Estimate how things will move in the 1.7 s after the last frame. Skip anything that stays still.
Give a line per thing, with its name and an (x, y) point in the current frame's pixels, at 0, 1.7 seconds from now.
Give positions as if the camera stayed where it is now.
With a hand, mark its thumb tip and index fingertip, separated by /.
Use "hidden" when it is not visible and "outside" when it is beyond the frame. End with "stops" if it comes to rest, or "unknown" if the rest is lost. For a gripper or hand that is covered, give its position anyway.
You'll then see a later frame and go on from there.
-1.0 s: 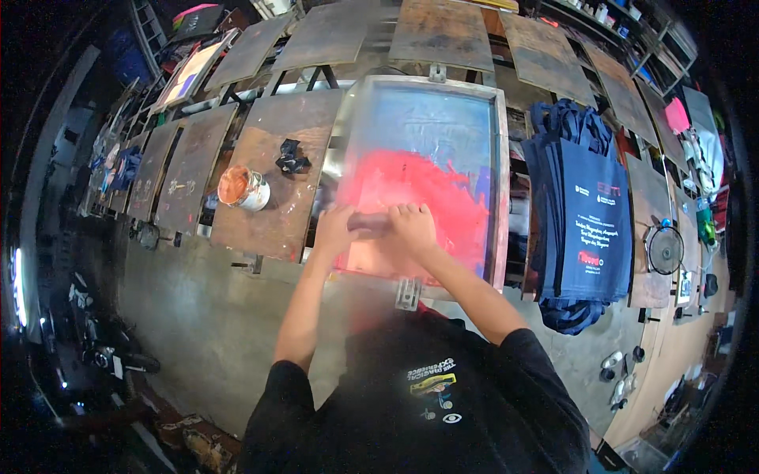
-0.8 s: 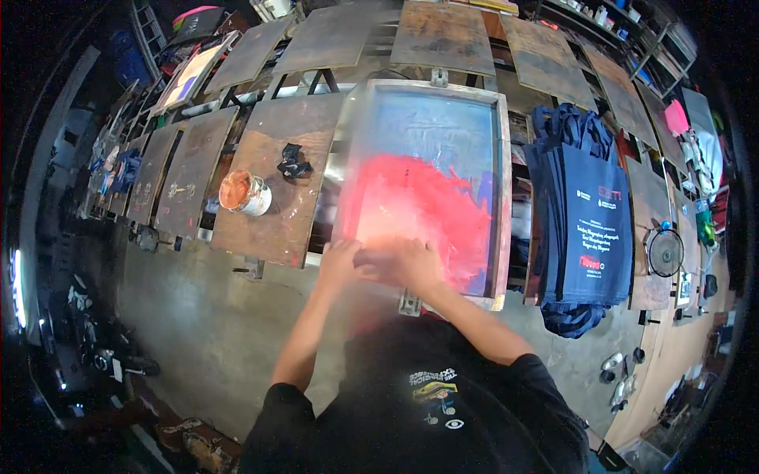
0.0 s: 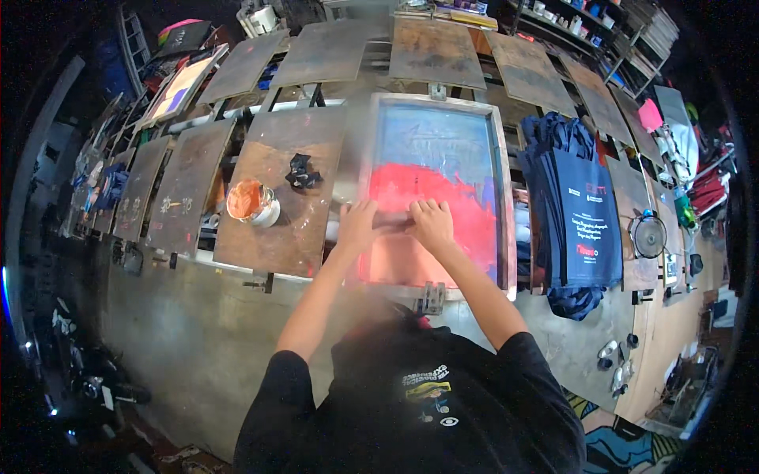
wooden squeegee: (393, 219) (416, 234)
left hand: (388, 228)/(378, 210) (360, 270)/(364, 263)
right hand: (412, 230)/(417, 211) (407, 250)/(426, 247)

